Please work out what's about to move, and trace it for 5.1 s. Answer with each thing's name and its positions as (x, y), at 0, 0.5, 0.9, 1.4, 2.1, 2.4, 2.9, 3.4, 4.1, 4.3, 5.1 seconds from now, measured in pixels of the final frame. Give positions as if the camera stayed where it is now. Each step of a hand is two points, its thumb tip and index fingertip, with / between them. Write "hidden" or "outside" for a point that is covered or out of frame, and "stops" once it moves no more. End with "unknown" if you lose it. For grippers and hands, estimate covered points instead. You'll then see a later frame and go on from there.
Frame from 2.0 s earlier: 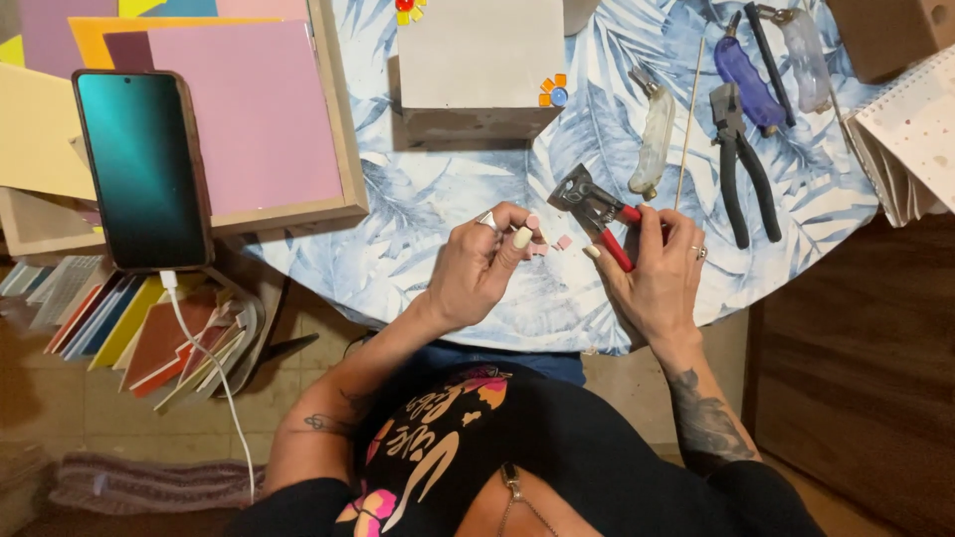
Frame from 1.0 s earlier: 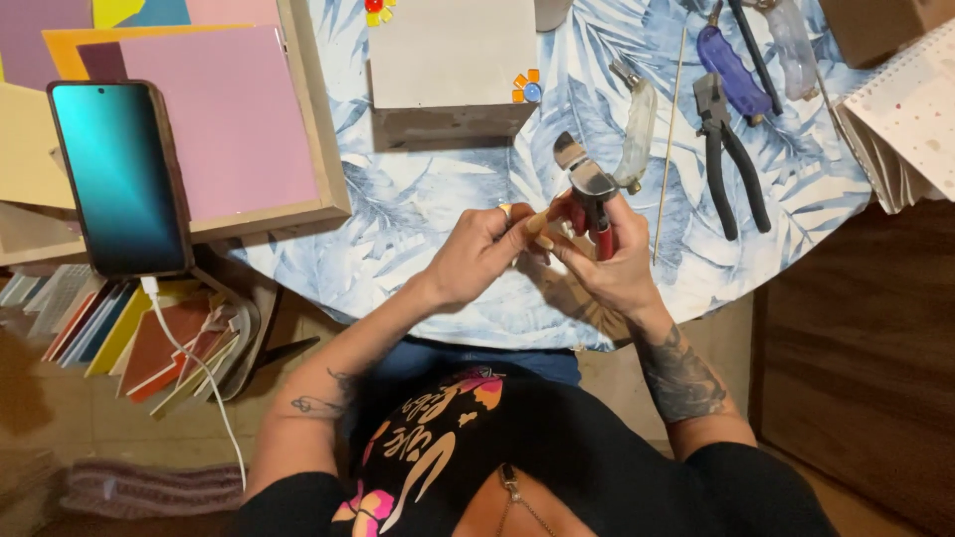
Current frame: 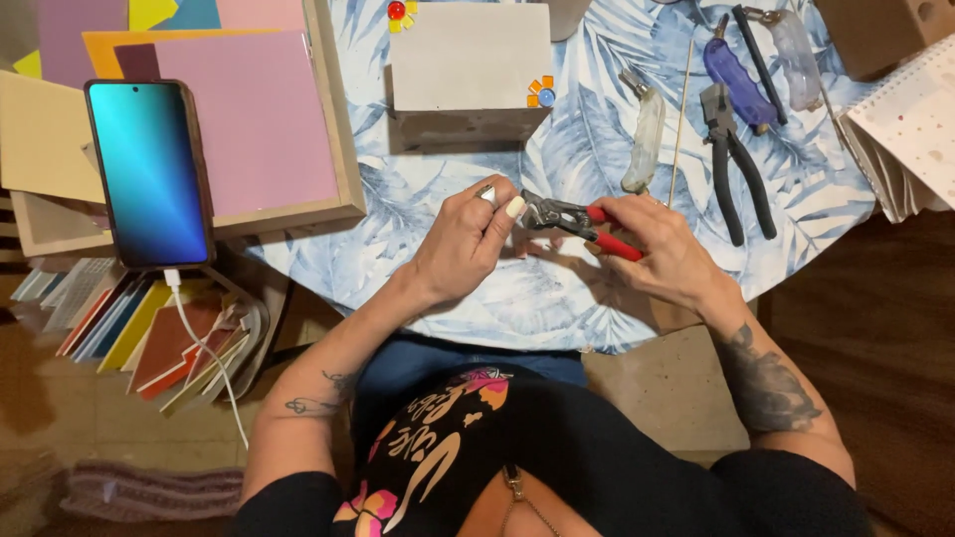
red-handled tile nippers: (579, 224) (575, 225) (574, 226) (576, 228) (571, 234) (570, 233) (575, 226) (596, 214) (589, 203) stops
small pink mosaic tile piece: hidden hidden hidden hidden hidden hidden hidden hidden (457, 121) (425, 32) (400, 20)
left hand: (515, 199)/(511, 226) (510, 201)/(509, 227) (509, 201)/(508, 227) (511, 201)/(510, 227) (508, 202)/(506, 233) (508, 205)/(505, 232) (505, 202)/(509, 227) (501, 198)/(509, 221) (439, 127)/(460, 123) (399, 90)/(391, 50) (413, 84)/(370, 13)
right hand: (595, 249)/(593, 208) (595, 250)/(589, 210) (593, 252)/(587, 210) (592, 252)/(587, 216) (575, 265)/(574, 222) (572, 265)/(574, 224) (585, 258)/(590, 220) (588, 250)/(640, 201) (474, 117)/(466, 114) (441, 29)/(438, 25) (412, 20)/(413, 11)

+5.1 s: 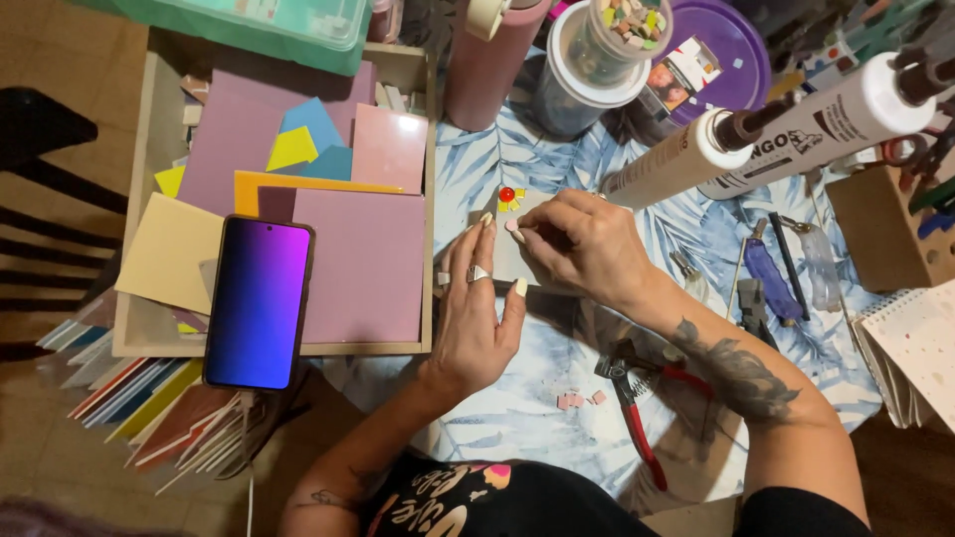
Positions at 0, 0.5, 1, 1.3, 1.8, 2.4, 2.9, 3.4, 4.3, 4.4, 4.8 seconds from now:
red-handled tile nippers: (633, 377) (633, 377) (633, 377) (633, 377) (633, 377) (633, 377) (633, 377) (665, 363) (729, 385) (722, 394) (767, 414)
left hand: (517, 288)/(493, 226) (519, 285)/(494, 220) (519, 285)/(497, 221) (520, 286)/(496, 219) (524, 284)/(495, 219) (522, 291)/(487, 224) (579, 377)/(596, 360) (587, 384)/(601, 365) (604, 397)/(601, 392) (608, 402)/(605, 401) (615, 416)/(621, 410)
right hand: (525, 232)/(528, 225) (520, 230)/(521, 224) (521, 228)/(521, 225) (518, 227)/(521, 225) (519, 227)/(519, 222) (537, 232)/(538, 229) (643, 368)/(647, 357) (650, 401)/(684, 391) (760, 432)/(756, 433) (751, 436)/(748, 434) (733, 440)/(738, 396)

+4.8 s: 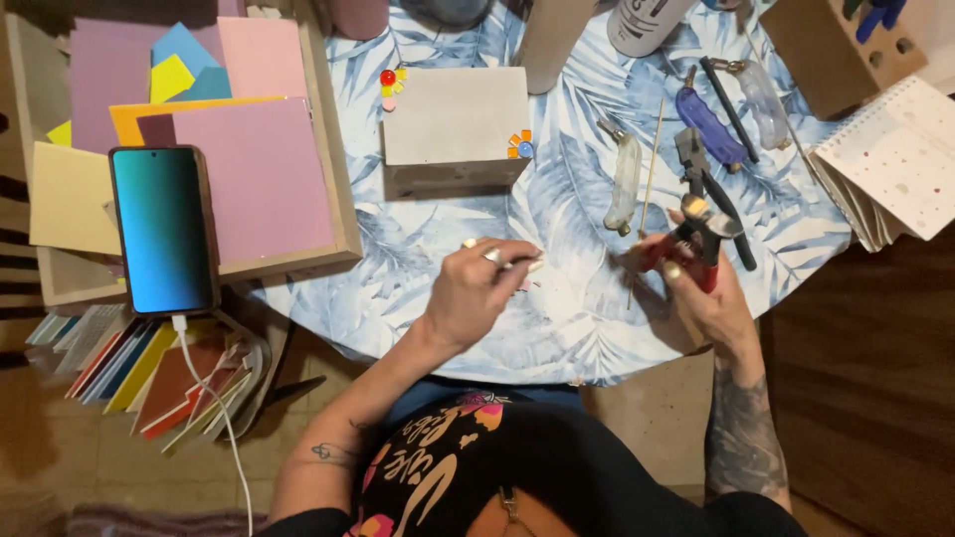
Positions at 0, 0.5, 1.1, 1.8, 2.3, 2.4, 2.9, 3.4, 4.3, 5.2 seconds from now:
red-handled tile nippers: (698, 239) (609, 246) (577, 251) (572, 252) (569, 255) (569, 256) (568, 257) (569, 256) (566, 261) (563, 262)
small pink mosaic tile piece: (537, 260) (531, 226) (522, 227) hidden hidden hidden hidden hidden hidden hidden
left hand: (530, 260)/(535, 253) (522, 230)/(527, 219) (512, 221)/(518, 212) (512, 231)/(511, 245) (504, 228)/(504, 251) stops
right hand: (662, 267)/(661, 225) (632, 272)/(629, 242) (596, 282)/(589, 238) (597, 289)/(585, 246) (594, 290)/(583, 247) (592, 289)/(581, 246) (594, 289)/(580, 251) (595, 285)/(578, 246) (590, 291)/(575, 252) (582, 290)/(571, 249)

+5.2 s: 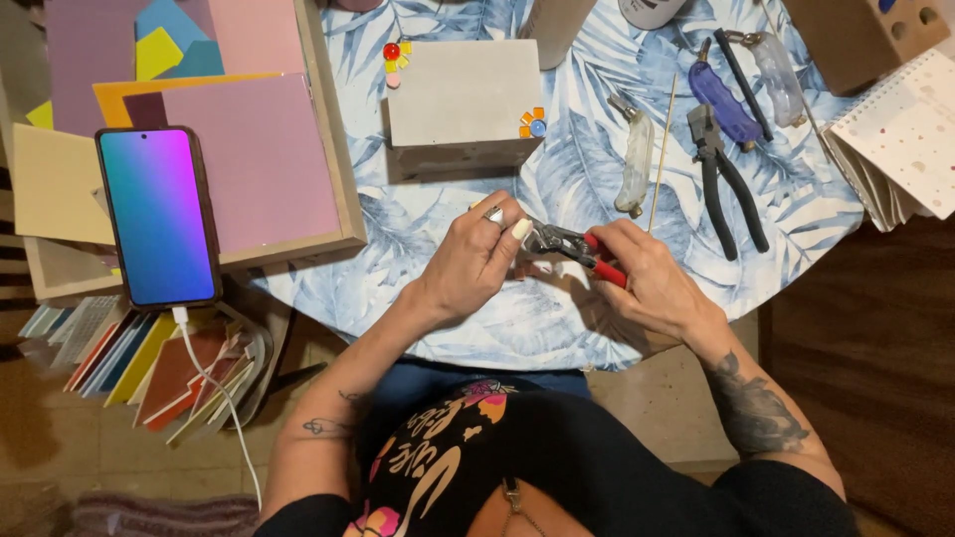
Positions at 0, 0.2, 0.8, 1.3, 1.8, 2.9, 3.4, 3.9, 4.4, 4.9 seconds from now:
left hand: (523, 218)/(519, 243) (523, 219)/(519, 243) (519, 220)/(521, 243) (515, 221)/(517, 244) (520, 227)/(517, 249) (516, 233)/(521, 244) (523, 232)/(521, 253) (521, 231)/(519, 257) (519, 234)/(517, 251) (516, 238)/(521, 251)
right hand: (597, 278)/(586, 236) (599, 280)/(585, 236) (598, 279)/(586, 240) (592, 281)/(585, 239) (600, 283)/(587, 240) (598, 284)/(586, 246) (598, 286)/(584, 244) (597, 282)/(586, 256) (598, 285)/(588, 244) (596, 288)/(586, 246)

